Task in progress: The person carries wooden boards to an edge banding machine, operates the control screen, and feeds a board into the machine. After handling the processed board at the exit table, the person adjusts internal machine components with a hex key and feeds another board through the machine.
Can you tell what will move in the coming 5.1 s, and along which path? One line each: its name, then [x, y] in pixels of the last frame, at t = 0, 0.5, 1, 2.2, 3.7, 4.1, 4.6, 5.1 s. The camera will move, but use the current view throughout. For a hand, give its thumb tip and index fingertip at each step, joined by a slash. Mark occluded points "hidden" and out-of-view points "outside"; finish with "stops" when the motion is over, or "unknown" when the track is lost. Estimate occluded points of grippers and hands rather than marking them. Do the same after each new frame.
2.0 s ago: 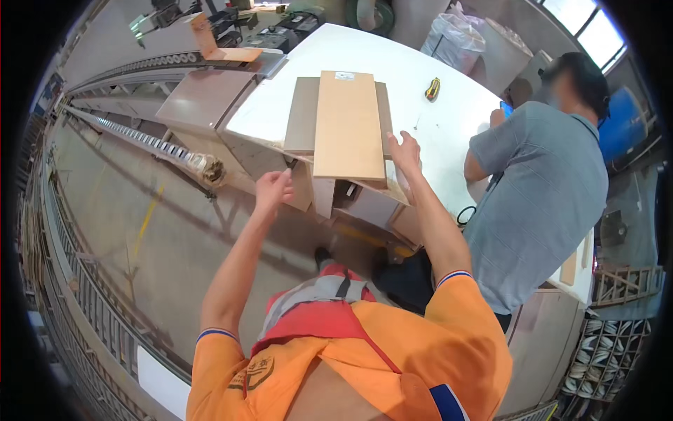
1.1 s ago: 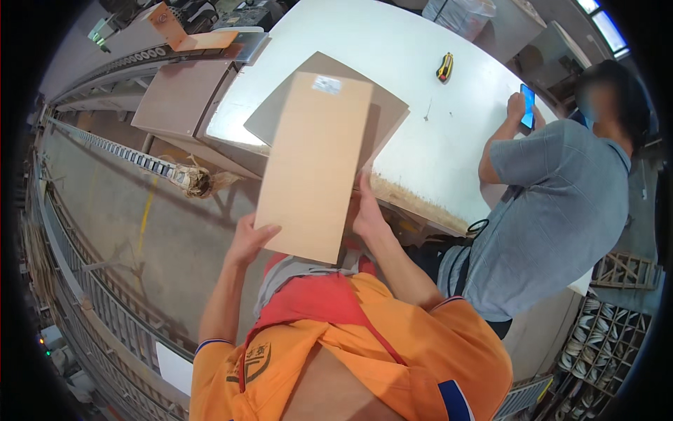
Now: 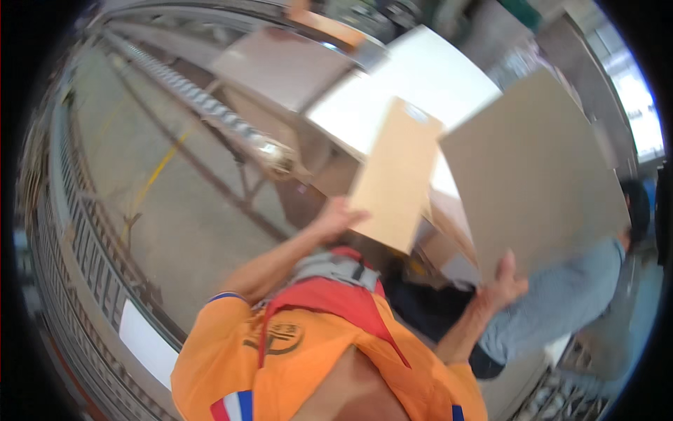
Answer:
narrow light wooden board with white label: [397, 174] [281, 183] [125, 144] [82, 99] [80, 60] [79, 58] [78, 55] [76, 54]
square gray-brown wooden board: [531, 174] [280, 14] [140, 50] [88, 56] [89, 40] stops
left hand: [367, 215]/[369, 212] [224, 215]/[238, 199] [123, 184]/[125, 180] [78, 112]/[80, 112] [77, 66]/[78, 66] [77, 62]/[78, 63] [76, 58]/[77, 59] [74, 57]/[75, 58]
right hand: [506, 259]/[515, 249] [356, 149]/[363, 123] [158, 67]/[172, 58] [91, 61]/[92, 61] [91, 38]/[93, 38] [90, 36]/[92, 37] stops

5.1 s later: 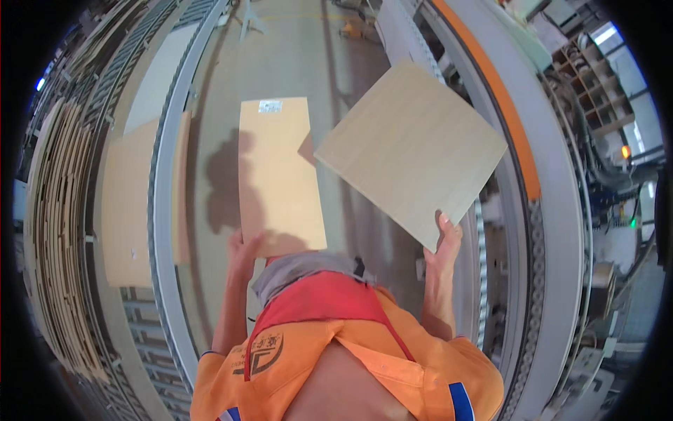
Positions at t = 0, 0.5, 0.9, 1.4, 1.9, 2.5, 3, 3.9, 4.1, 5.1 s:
narrow light wooden board with white label: [280, 176] [278, 31] outside outside outside outside stops
square gray-brown wooden board: [412, 151] [370, 27] outside outside outside outside outside stops
left hand: [260, 235]/[262, 229] [260, 56]/[262, 61] outside outside outside outside outside outside outside outside
right hand: [444, 218]/[442, 205] [390, 50]/[390, 51] outside outside outside outside outside outside stops

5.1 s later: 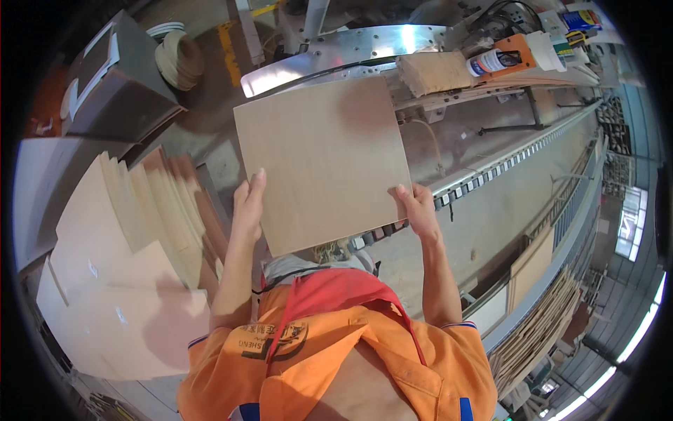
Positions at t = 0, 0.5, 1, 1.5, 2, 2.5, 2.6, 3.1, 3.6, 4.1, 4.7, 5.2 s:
square gray-brown wooden board: [324, 163] [401, 299] [430, 305] [397, 267] [362, 255] [335, 217] [332, 205] [315, 148] [315, 128] [347, 126] [364, 124] [376, 127]
left hand: [257, 173]/[260, 176] [272, 254]/[263, 232] [302, 249]/[296, 229] [324, 245]/[316, 208] [273, 234]/[289, 218] [259, 200]/[266, 184] [264, 194]/[270, 181] [298, 182]/[304, 191] [297, 178]/[300, 194] [232, 111]/[239, 116] [250, 99]/[254, 104] [253, 100]/[257, 103]
right hand: [399, 188]/[392, 195] [437, 243]/[425, 226] [456, 250]/[441, 251] [448, 231]/[429, 221] [436, 225]/[419, 217] [424, 213]/[408, 205] [418, 209]/[403, 202] [371, 208]/[361, 206] [356, 208]/[350, 212] [372, 204]/[367, 207] [387, 198]/[382, 198] [397, 195]/[392, 196]

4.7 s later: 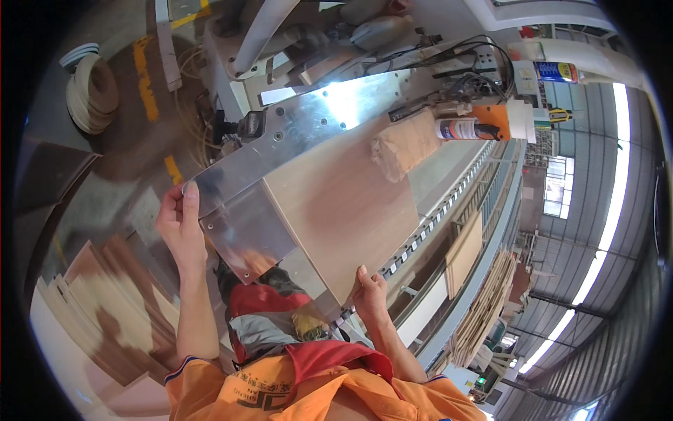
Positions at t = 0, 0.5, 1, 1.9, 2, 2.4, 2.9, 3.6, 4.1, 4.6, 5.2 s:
square gray-brown wooden board: [343, 205] [351, 203] [361, 198] [370, 195] [368, 193] [373, 188] [396, 177] [436, 154] [405, 51] stops
left hand: [189, 188]/[193, 189] [192, 186]/[197, 185] [193, 182]/[200, 182] [201, 183]/[204, 182] [193, 185]/[198, 182] [186, 169]/[193, 170] [187, 163]/[194, 167] [182, 151]/[186, 161] [180, 150]/[173, 160] [344, 264]/[337, 261] [425, 219]/[430, 205]
right hand: [363, 269]/[355, 266] [370, 261]/[362, 259] [379, 251]/[370, 250] [384, 246]/[378, 243] [384, 244]/[377, 241] [386, 238]/[379, 236] [402, 216]/[394, 215] [429, 174]/[423, 175] [408, 246]/[410, 243] [382, 292]/[381, 288] [399, 289]/[395, 289]

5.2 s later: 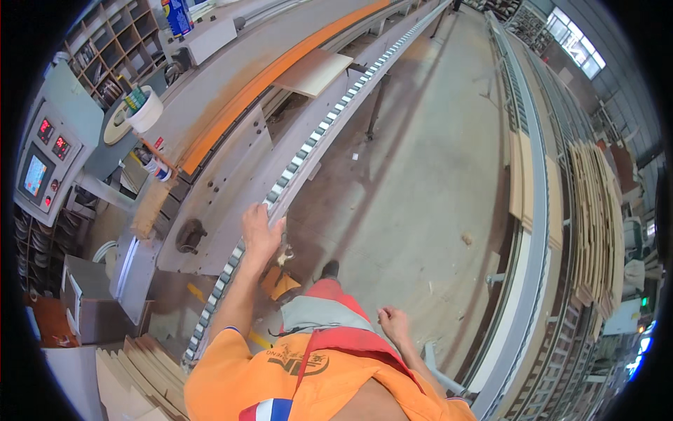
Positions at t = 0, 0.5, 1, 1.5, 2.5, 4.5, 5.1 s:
left hand: [280, 222]/[265, 206] [327, 156]/[314, 143] [324, 131]/[309, 133] [303, 126]/[296, 143] [433, 58]/[431, 58] [464, 31]/[463, 32] [472, 26]/[471, 28]
right hand: [381, 312]/[382, 313] [430, 269]/[427, 272] [442, 211]/[443, 215] [443, 190]/[441, 193] [466, 157]/[467, 158] [477, 71]/[477, 71] [484, 69]/[484, 70]

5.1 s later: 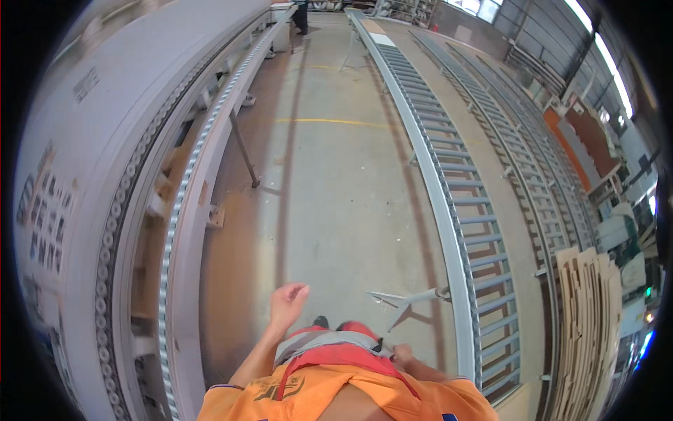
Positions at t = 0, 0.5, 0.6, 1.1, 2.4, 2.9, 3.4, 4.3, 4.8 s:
left hand: [306, 292]/[305, 291] [276, 230]/[280, 236] [274, 234]/[280, 238] [290, 153]/[292, 156] [301, 54]/[302, 56] [303, 52]/[303, 52] [308, 36]/[308, 36] [306, 8]/[305, 10] [300, 2]/[299, 2]
right hand: [389, 352]/[390, 354] [393, 255]/[394, 257] [396, 217]/[396, 219] [378, 137]/[378, 140] [353, 65]/[353, 67] [343, 45]/[344, 47] [341, 38]/[341, 39] [327, 20]/[328, 21] [334, 22]/[334, 23]

